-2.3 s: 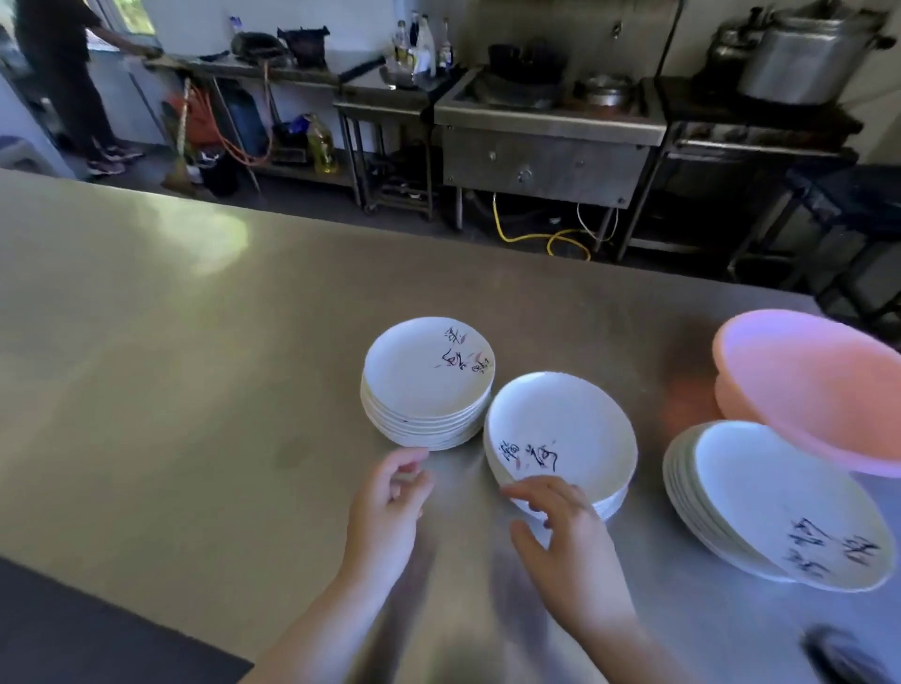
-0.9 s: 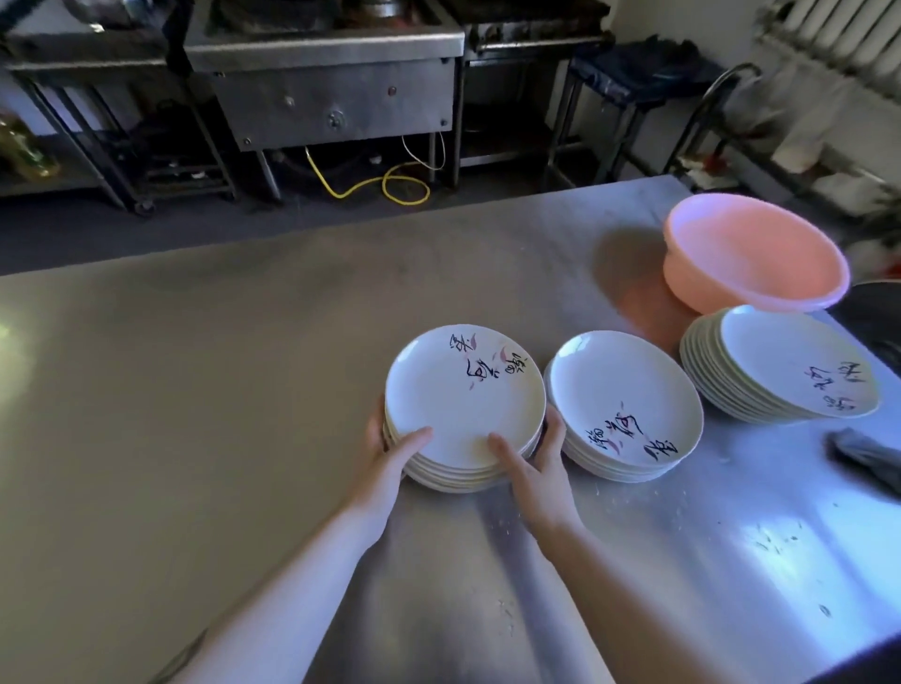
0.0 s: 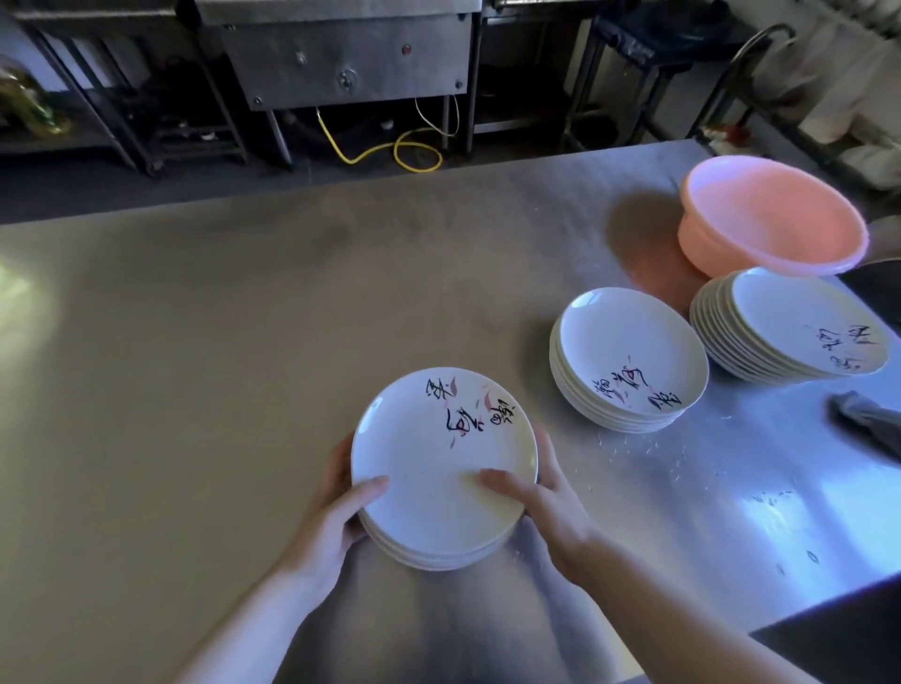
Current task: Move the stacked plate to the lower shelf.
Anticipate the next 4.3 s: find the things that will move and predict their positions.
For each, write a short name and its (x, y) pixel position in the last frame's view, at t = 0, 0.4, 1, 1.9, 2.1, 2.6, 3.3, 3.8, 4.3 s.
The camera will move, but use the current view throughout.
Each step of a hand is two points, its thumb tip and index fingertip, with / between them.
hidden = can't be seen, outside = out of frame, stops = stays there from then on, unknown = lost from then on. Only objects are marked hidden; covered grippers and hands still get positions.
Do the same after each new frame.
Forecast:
stack of white calligraphy plates: (443, 467) (443, 489) (463, 646) hidden hidden hidden hidden hidden outside
left hand: (392, 490)/(380, 433) (390, 531)/(378, 458) outside/(353, 638) unknown
right hand: (481, 482)/(498, 419) (486, 512)/(497, 431) (519, 633)/(480, 532) unknown

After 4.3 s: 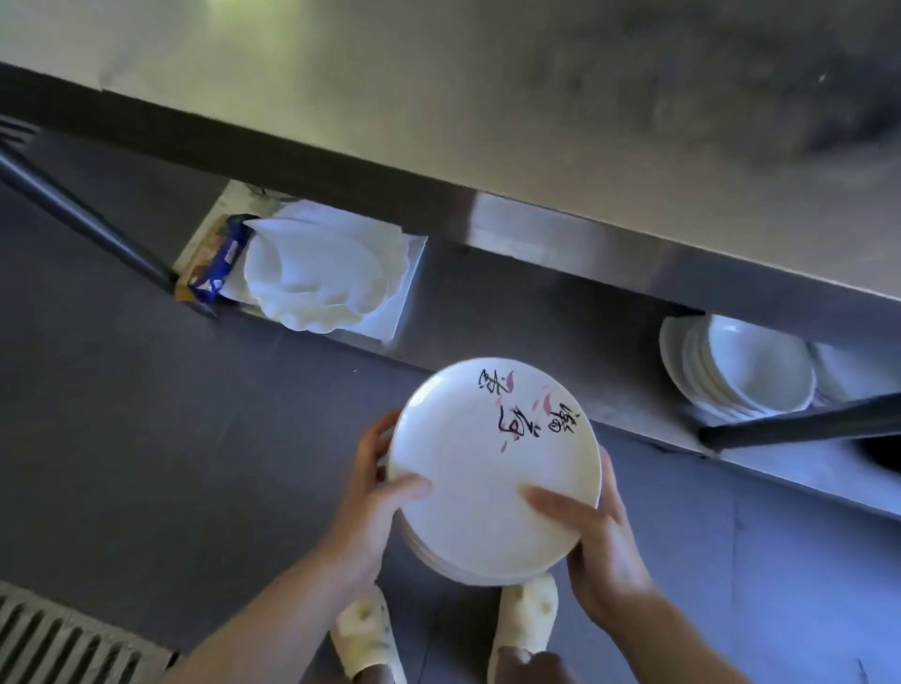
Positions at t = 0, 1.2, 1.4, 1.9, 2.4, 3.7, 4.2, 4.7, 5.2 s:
stack of white calligraphy plates: (494, 470) (472, 325) (472, 317) (469, 297) stops
left hand: (428, 493)/(414, 417) (443, 332)/(442, 325) (444, 322)/(443, 310) (439, 296)/(421, 284) (395, 339)/(401, 316) unknown
right hand: (530, 509)/(557, 428) (486, 338)/(498, 315) (485, 329)/(499, 309) (486, 305)/(506, 298) (464, 353)/(488, 323) unknown

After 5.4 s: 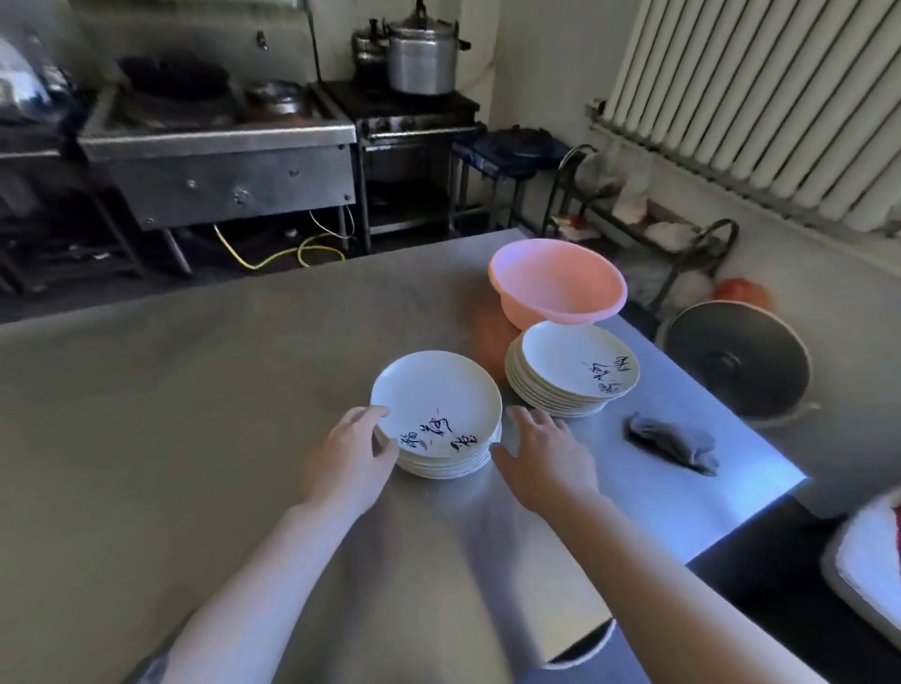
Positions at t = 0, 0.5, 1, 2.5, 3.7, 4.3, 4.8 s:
stack of white calligraphy plates: (436, 412) (437, 413) (437, 415) hidden hidden hidden outside
right hand: (494, 434)/(508, 405) (464, 412)/(486, 368) (469, 419)/(473, 383) unknown

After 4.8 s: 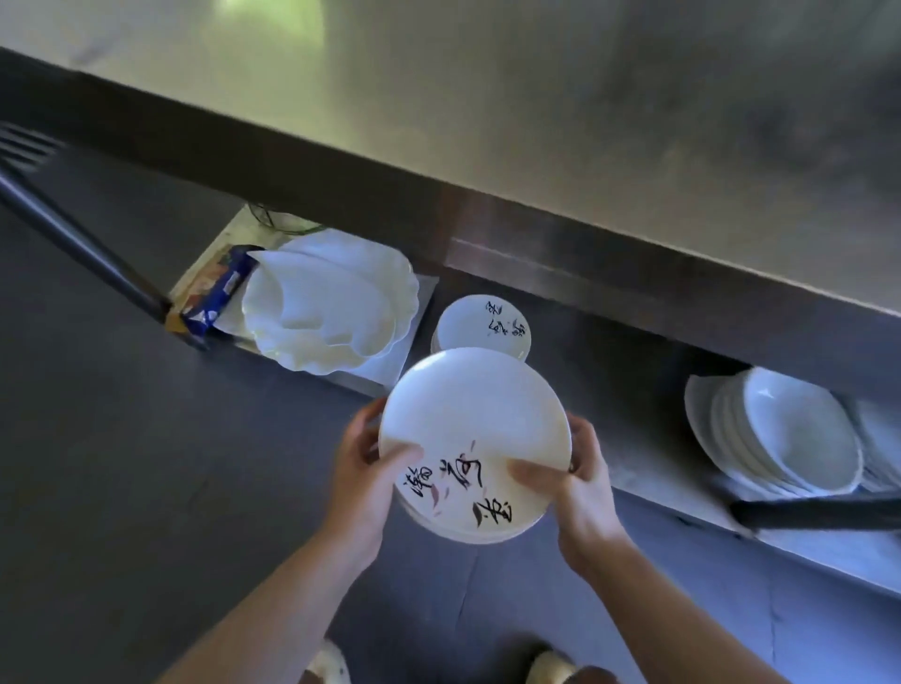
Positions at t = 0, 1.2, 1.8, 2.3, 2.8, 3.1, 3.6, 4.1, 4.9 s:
stack of white calligraphy plates: (474, 444) (483, 327) (480, 327) (482, 327) (482, 344) (482, 344) (482, 344) hidden hidden
left hand: (418, 460)/(406, 403) (452, 321)/(450, 310) (442, 318)/(437, 305) (454, 314)/(444, 299) (440, 371)/(442, 362) (457, 420)/(460, 405) unknown
right hand: (515, 482)/(538, 420) (505, 335)/(520, 315) (501, 340)/(515, 321) (502, 337)/(528, 318) (512, 397)/(515, 372) (547, 465)/(555, 427) unknown

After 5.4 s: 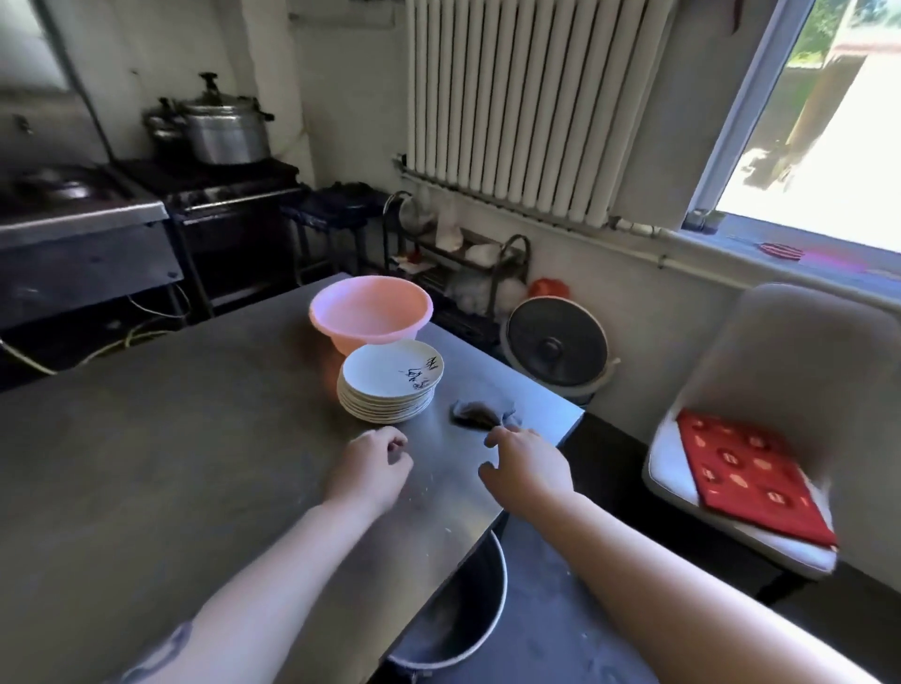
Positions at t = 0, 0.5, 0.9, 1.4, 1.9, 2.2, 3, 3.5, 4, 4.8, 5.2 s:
stack of white calligraphy plates: (390, 379) (390, 379) (394, 378) (393, 387) (390, 412) (395, 428) outside hidden hidden hidden hidden
left hand: (403, 453)/(408, 442) (371, 386)/(361, 368) (365, 382)/(342, 377) (361, 386)/(346, 389) (361, 420)/(340, 412) (365, 441)/(340, 429) outside unknown
right hand: (487, 453)/(488, 435) (444, 373)/(449, 358) (420, 365)/(422, 351) (415, 375)/(417, 355) (411, 393)/(404, 378) (417, 408)/(409, 391) outside/(284, 681) unknown

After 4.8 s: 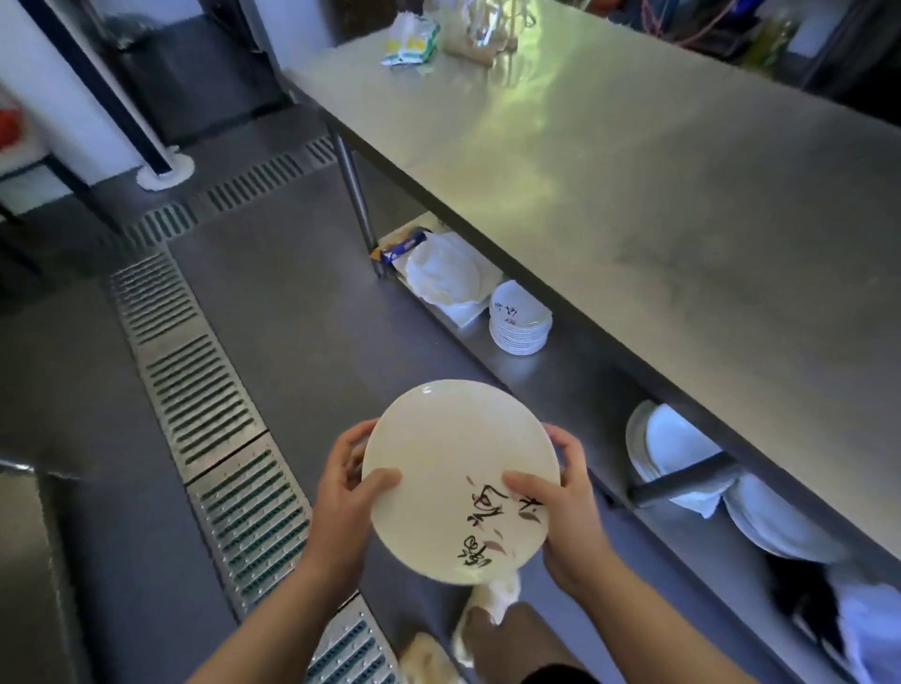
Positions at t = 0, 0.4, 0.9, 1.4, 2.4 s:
stack of white calligraphy plates: (460, 481) (491, 375) (498, 374) (527, 383) (559, 369)
left hand: (397, 479)/(386, 429) (450, 359)/(452, 331) (473, 356)/(482, 341) (509, 367)/(517, 357) (543, 347)/(544, 350)
right hand: (508, 486)/(530, 436) (522, 388)/(550, 367) (510, 386)/(535, 378) (537, 395)/(557, 390) (573, 378)/(589, 378)

